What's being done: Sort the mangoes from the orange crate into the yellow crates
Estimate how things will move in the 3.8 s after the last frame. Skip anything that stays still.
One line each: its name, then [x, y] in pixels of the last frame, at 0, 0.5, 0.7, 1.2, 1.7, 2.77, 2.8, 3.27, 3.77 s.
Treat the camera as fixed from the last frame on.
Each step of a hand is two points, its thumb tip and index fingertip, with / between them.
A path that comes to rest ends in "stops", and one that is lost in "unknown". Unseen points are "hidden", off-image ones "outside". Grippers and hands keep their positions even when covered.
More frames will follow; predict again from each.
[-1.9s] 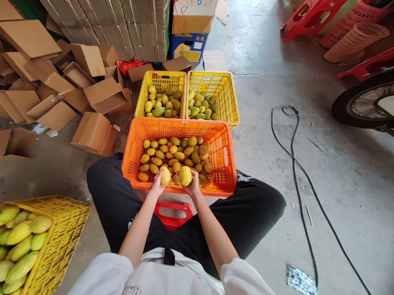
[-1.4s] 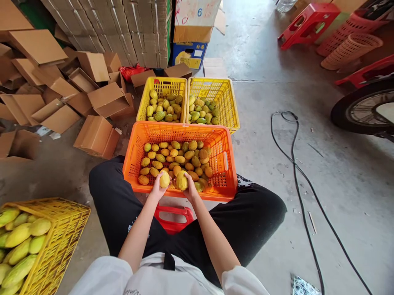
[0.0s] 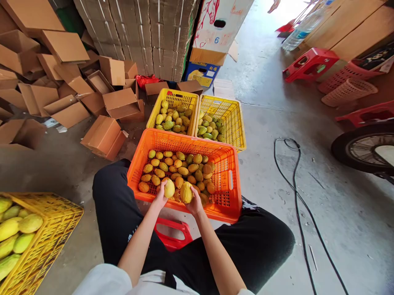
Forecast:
left hand: [168, 179]/[169, 183] [175, 182]/[171, 184] [177, 184]/[172, 185] [170, 178]/[173, 183] [173, 183]/[169, 183] [177, 183]/[172, 181] [177, 183]/[172, 181] [180, 184]/[173, 182] unknown

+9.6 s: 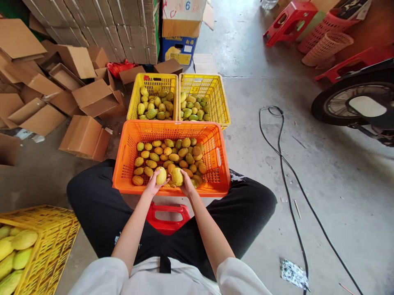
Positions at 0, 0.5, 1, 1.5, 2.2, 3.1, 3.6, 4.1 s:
small yellow mango: [161, 175] [160, 176] [156, 177] [171, 164] hidden hidden hidden hidden
blemished yellow mango: [177, 176] [181, 177] [166, 107] [155, 103] stops
left hand: [160, 169]/[160, 168] [156, 170]/[163, 167] [152, 170]/[159, 168] [168, 156]/[172, 157] [148, 170]/[145, 172] [153, 154]/[151, 148] [156, 158]/[151, 155] [152, 161]/[148, 155]
right hand: [179, 169]/[175, 169] [182, 171]/[180, 170] [177, 112]/[171, 112] [175, 181]/[173, 179] [173, 188]/[172, 189] [176, 144]/[172, 142] [175, 149]/[171, 146] unknown

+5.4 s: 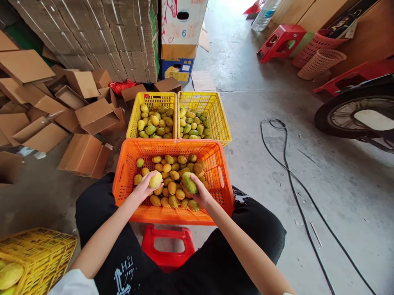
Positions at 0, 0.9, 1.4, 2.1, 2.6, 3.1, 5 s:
left hand: [157, 171]/[157, 172] [154, 171]/[152, 170] [151, 167]/[156, 168] [160, 176]/[160, 173] [157, 176]/[157, 175] [162, 177]/[158, 176] [157, 173]/[159, 175]

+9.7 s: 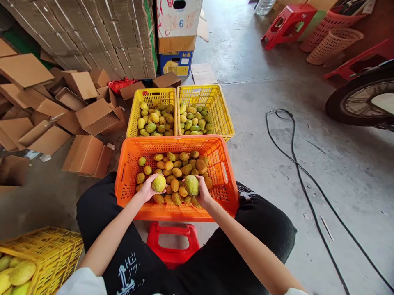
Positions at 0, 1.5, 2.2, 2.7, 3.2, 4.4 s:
right hand: [193, 174]/[185, 176] [192, 175]/[189, 178] [185, 178]/[185, 179] stops

